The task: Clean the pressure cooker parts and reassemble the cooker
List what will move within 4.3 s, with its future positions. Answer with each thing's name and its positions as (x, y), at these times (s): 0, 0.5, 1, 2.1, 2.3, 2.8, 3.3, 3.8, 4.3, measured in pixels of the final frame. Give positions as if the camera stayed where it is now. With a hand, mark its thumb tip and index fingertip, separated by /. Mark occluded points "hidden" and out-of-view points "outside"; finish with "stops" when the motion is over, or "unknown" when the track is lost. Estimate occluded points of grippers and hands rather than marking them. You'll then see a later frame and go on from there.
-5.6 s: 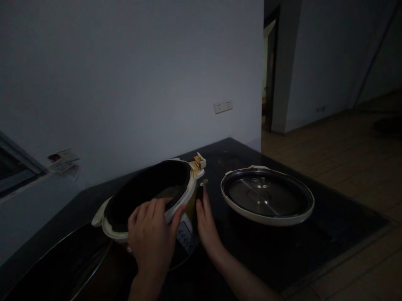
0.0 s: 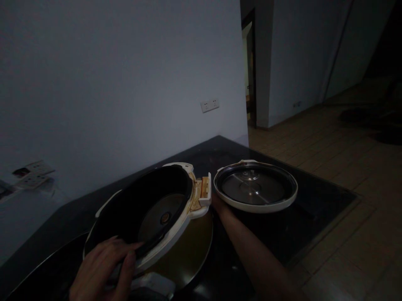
gold and white pressure cooker base: (154, 230) (154, 231) (154, 231) (155, 228) (156, 227) (157, 215) (159, 215) (159, 221) (159, 221)
dark cleaning cloth: hidden hidden hidden hidden hidden (201, 207) (207, 218) (228, 259) (267, 236)
left hand: (130, 253)/(138, 248) (132, 250)/(139, 246) (134, 251)/(140, 249) (150, 233)/(154, 234) (156, 226)/(159, 229) (166, 208)/(169, 212) (164, 208)/(169, 202) (212, 252)/(205, 219) (250, 237)/(248, 227)

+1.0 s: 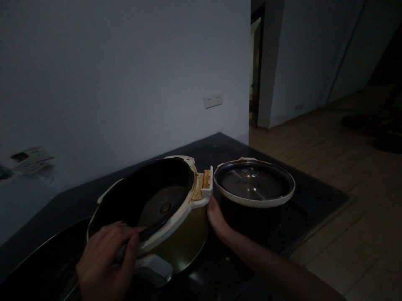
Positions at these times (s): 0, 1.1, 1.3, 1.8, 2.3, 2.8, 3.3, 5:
gold and white pressure cooker base: (154, 219) (155, 217) (156, 216) (157, 205) (159, 205) (158, 215) stops
copper-colored inner pot: (50, 263) (50, 263) (50, 263) (50, 263) (50, 263) (50, 263) (50, 263) outside
dark cleaning cloth: hidden hidden hidden (198, 201) (204, 211) (223, 248) (262, 231) (251, 229)
left hand: (136, 235)/(142, 233) (151, 218)/(156, 221) (158, 212)/(161, 216) (167, 197)/(171, 201) (166, 197)/(170, 192) (210, 239)/(205, 209) (245, 230)/(244, 220) outside

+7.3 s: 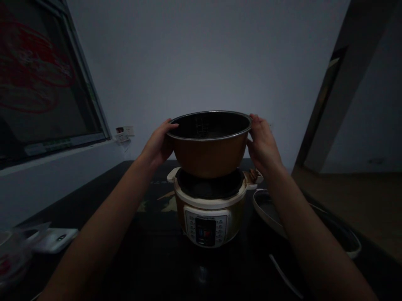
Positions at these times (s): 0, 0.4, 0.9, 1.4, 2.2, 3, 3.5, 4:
copper-colored inner pot: (209, 144) (210, 153) (210, 161) (211, 167) (210, 175) (211, 179) stops
left hand: (180, 126)/(179, 121) (184, 136)/(182, 130) (187, 144)/(184, 139) (187, 153)/(186, 147) (186, 164)/(189, 155) (186, 172)/(186, 162) (187, 173)/(187, 163) (188, 172)/(191, 165)

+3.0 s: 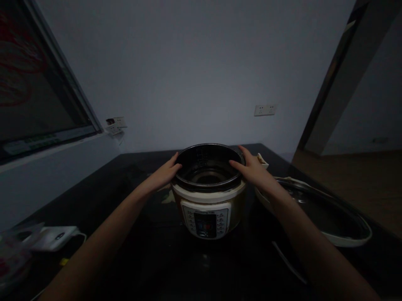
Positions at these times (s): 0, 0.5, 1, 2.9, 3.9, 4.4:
round cooker lid with white rim: (317, 212) (317, 212) (317, 212) (317, 212) (312, 201) (311, 195)
left hand: (182, 164)/(182, 153) (182, 165)/(183, 154) (183, 164)/(187, 156) (253, 275)/(265, 270) (303, 224)/(312, 220) (299, 208)/(310, 200)
right hand: (229, 161)/(235, 145) (228, 163)/(232, 152) (234, 175)/(232, 162) outside (367, 257)/(352, 239) (328, 231)/(323, 226)

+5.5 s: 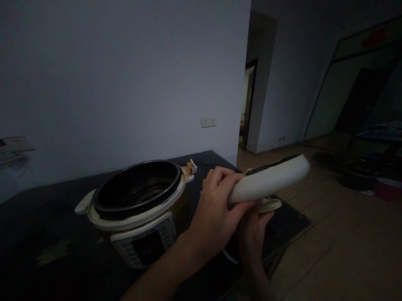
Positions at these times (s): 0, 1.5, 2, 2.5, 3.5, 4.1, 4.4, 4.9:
round cooker lid with white rim: (267, 180) (126, 169) (141, 176) (141, 184) (142, 186) (144, 185) (146, 184) (142, 185)
left hand: (246, 197)/(247, 182) (34, 174)/(43, 161) (71, 186)/(84, 174) (78, 183)/(94, 175) (88, 183)/(98, 177) stops

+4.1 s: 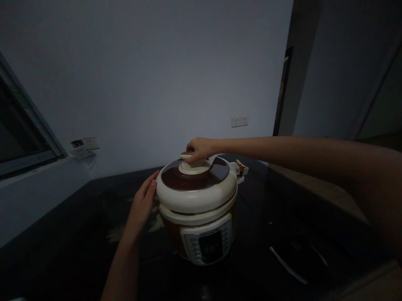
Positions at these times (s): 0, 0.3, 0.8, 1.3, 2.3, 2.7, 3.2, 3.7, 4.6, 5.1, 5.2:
right hand: (189, 163)/(189, 158) (188, 162)/(190, 158) (186, 164)/(188, 159) (186, 163)/(188, 158) (187, 168)/(188, 162) (171, 166)/(184, 160) (175, 162)/(182, 160) (176, 163)/(183, 160) (173, 169)/(181, 163) (175, 170)/(182, 163) (175, 171)/(181, 163)

